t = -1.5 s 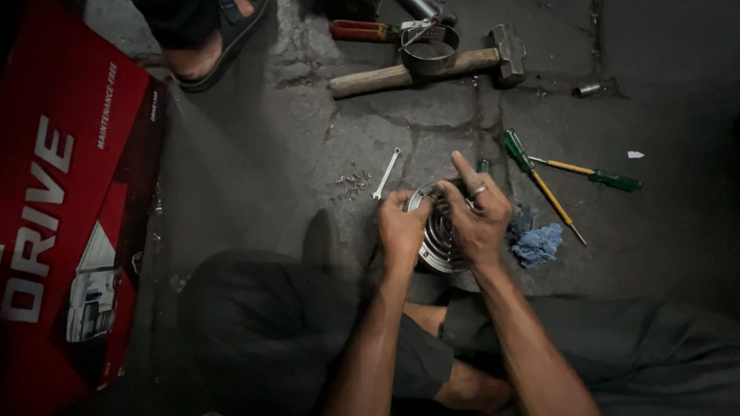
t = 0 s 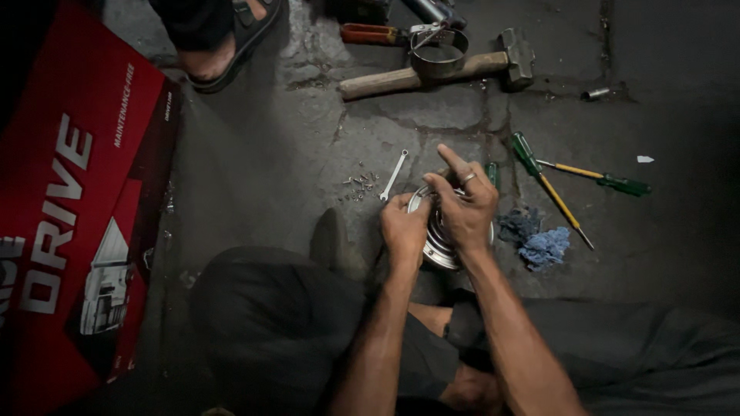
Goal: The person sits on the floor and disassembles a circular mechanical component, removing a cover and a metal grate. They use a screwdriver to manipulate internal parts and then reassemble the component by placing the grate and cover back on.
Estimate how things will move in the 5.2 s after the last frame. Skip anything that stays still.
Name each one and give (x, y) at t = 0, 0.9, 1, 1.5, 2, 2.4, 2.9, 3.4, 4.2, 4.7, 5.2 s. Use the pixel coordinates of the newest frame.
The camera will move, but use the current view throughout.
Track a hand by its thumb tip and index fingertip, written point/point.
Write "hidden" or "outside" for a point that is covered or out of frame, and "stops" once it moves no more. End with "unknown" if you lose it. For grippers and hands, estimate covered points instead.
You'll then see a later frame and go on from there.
round metal component with grate: (444, 229) (445, 228) (445, 229) (444, 230) (445, 231) (452, 233) (460, 239) (456, 227) (452, 221) (452, 226) (458, 225)
small green-handled screwdriver: (434, 194) (438, 190) (438, 190) (440, 192) (441, 190) (459, 195) (460, 198) (498, 251) (505, 252) (491, 256) hidden
left hand: (428, 197)/(422, 196) (430, 199)/(423, 196) (431, 199)/(424, 197) (434, 200)/(425, 194) (435, 202)/(427, 197) (445, 206)/(433, 198) (450, 205)/(437, 196) (442, 193)/(428, 189) (434, 189)/(421, 188) (444, 192)/(429, 188) (442, 192)/(431, 190)
right hand: (433, 179)/(444, 145) (443, 181)/(452, 146) (442, 179)/(452, 146) (445, 179)/(458, 151) (448, 186)/(460, 152) (489, 209)/(465, 182) (468, 206)/(477, 201) (502, 252)/(498, 236) (514, 257)/(517, 248) (501, 272)/(503, 259) (501, 280)/(498, 260)

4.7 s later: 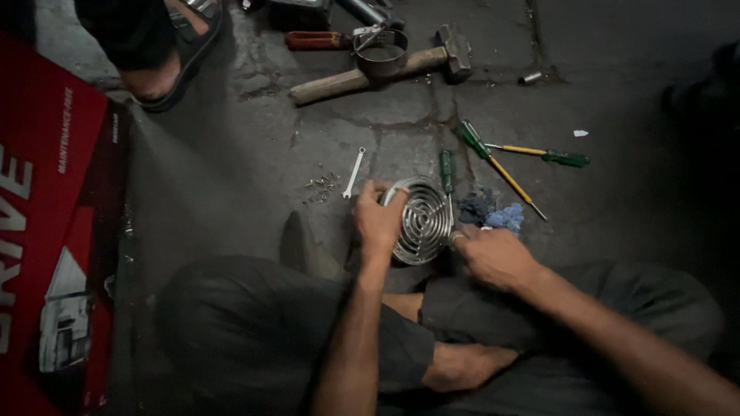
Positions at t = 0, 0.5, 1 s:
right hand: (467, 257)/(467, 245) (468, 265)/(463, 247) (473, 242)/(473, 231)

